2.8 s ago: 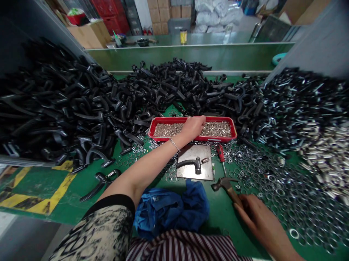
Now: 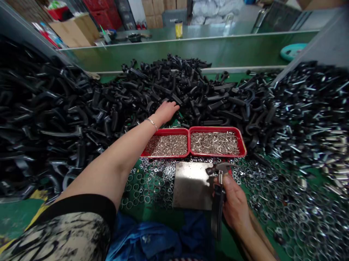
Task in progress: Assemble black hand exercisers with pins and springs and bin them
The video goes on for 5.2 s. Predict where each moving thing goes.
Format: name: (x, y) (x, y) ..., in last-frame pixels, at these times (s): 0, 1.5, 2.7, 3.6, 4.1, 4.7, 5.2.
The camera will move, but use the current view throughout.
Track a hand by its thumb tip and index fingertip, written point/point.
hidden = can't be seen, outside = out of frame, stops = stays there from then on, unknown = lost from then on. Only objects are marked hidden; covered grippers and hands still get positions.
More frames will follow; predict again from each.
black exerciser handle with adjuster knob and spring: (218, 204) (202, 243) (197, 207) (195, 202) stops
black hook-shaped exerciser handle: hidden (193, 197) (183, 197) (186, 190) (186, 190) (189, 186) (189, 186)
left hand: (173, 112)/(178, 111) (197, 210)/(196, 195) (201, 196)/(195, 185) (205, 139)/(203, 139) (180, 174)/(183, 171) (189, 187)/(188, 188) (185, 188)/(185, 189)
right hand: (224, 178)/(217, 181) (202, 218)/(203, 218) (212, 172)/(212, 171) (210, 135)/(209, 135) (211, 181)/(207, 180) (202, 177)/(205, 180) (209, 206)/(212, 195)

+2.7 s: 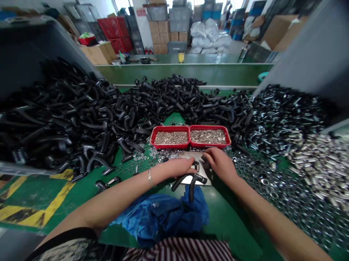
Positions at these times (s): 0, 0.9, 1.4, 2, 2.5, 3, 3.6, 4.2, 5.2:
black exerciser handle with adjuster knob and spring: (194, 182) (193, 180) (193, 180) (192, 181) (193, 180) (193, 178) (194, 178) (194, 176) (189, 171)
black hook-shaped exerciser handle: (183, 178) (185, 172) (185, 172) (187, 169) (188, 169) (192, 165) (193, 166) (190, 168) (204, 172)
claw hammer with wooden handle: (229, 187) (229, 187) (229, 187) (229, 187) (229, 187) (229, 187) (227, 173) (218, 178) (244, 175)
left hand: (197, 171)/(192, 166) (200, 132)/(199, 134) (182, 153)/(184, 153) (188, 164)/(187, 166) (185, 167)/(185, 168) (190, 167)/(189, 168) (192, 168)/(191, 170) (194, 179)/(187, 159) (202, 178)/(191, 160)
right hand: (205, 154)/(205, 155) (204, 130)/(203, 131) (204, 160)/(201, 161) (198, 160)/(200, 163) (203, 179)/(205, 173) (208, 183)/(210, 174) (224, 177)/(220, 165) (215, 184)/(209, 171) (214, 158)/(220, 158)

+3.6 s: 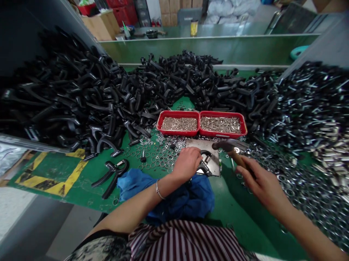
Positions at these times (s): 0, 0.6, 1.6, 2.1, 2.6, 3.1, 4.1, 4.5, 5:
black exerciser handle with adjuster knob and spring: (203, 167) (203, 165) (198, 160) (195, 158) (194, 158) (194, 161) stops
black hook-shaped exerciser handle: (203, 154) (200, 156) (214, 162) (206, 162) (206, 162) (203, 161) (206, 162) stops
claw hammer with wooden handle: (243, 166) (231, 170) (261, 169) stops
red-handled screwdriver: hidden (231, 148) (229, 145) (234, 138) (218, 141) (206, 141) (230, 159) stops
left hand: (203, 157)/(201, 159) (203, 169)/(197, 147) (212, 168)/(201, 149) (199, 163)/(197, 152) (199, 163)/(196, 153) (199, 166)/(196, 152) (174, 123)/(174, 124) (176, 121)/(176, 122) (164, 119)/(164, 116)
right hand: (239, 170)/(235, 157) (229, 176)/(222, 161) (227, 148)/(233, 149) (225, 141)/(224, 141) (209, 143)/(211, 144) (199, 149)/(202, 148) (190, 124)/(189, 127) (186, 125)/(187, 124) (207, 127)/(204, 129)

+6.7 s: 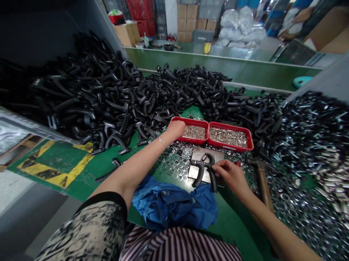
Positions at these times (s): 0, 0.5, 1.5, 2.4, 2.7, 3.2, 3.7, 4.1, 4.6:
claw hammer with wooden handle: (264, 186) (264, 186) (248, 185) (243, 174) (242, 176) (243, 175) (243, 175) (245, 175) (233, 164)
left hand: (184, 130)/(185, 131) (185, 126)/(185, 127) (189, 135)/(188, 132) (205, 150)/(206, 152) (207, 151)/(206, 152) (207, 152)/(206, 154) (208, 152)/(206, 154) (209, 156)/(206, 157) (207, 176)/(205, 174)
right hand: (213, 166)/(216, 168) (206, 165)/(205, 165) (247, 190)/(244, 186) (238, 172)/(233, 179) (235, 175)/(232, 180) (237, 175)/(236, 184) (236, 175)/(234, 181) (238, 175)/(234, 178) (228, 165)/(233, 172)

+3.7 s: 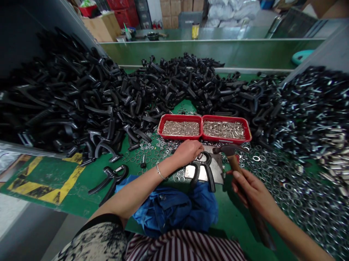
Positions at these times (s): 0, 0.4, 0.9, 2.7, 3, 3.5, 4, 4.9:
claw hammer with wooden handle: (239, 175) (242, 176) (227, 164) (236, 204) (248, 216) stops
black exerciser handle: hidden hidden hidden hidden (124, 132) (134, 143) (150, 148) (181, 152)
silver metal spring: hidden hidden hidden hidden hidden hidden (260, 161) (210, 160)
left hand: (203, 150)/(202, 151) (204, 154)/(202, 155) (204, 176)/(202, 174) (128, 147)/(135, 145) (124, 133)/(125, 131) (136, 149)/(138, 147) (149, 150)/(153, 149) (193, 154)/(191, 152)
right hand: (234, 173)/(232, 178) (236, 173)/(232, 176) (224, 163)/(230, 169) (238, 204)/(241, 200) (306, 174)/(303, 178) unknown

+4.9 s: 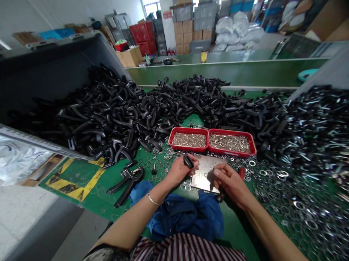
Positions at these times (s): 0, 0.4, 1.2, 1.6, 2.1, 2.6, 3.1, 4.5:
black exerciser handle: (188, 162) (201, 168) (204, 165) (214, 179) (199, 172) (205, 170) (214, 177) (204, 180)
silver metal spring: (214, 170) (216, 172) (226, 167) (219, 169) (202, 156) (206, 162) (213, 168) hidden
adjuster screw with black knob: hidden hidden hidden hidden hidden (221, 171) (219, 177) (213, 179)
left hand: (198, 163)/(197, 162) (215, 170)/(214, 169) (205, 172)/(206, 160) (218, 188)/(216, 175) (206, 161)/(206, 166) (213, 164)/(216, 165) (218, 170)/(219, 172) unknown
right hand: (215, 172)/(216, 171) (220, 171)/(220, 174) (222, 168)/(224, 166) (216, 169)/(217, 168) (253, 165)/(252, 167) (230, 171)/(226, 167) (220, 179)/(220, 179) (213, 184)/(212, 178)

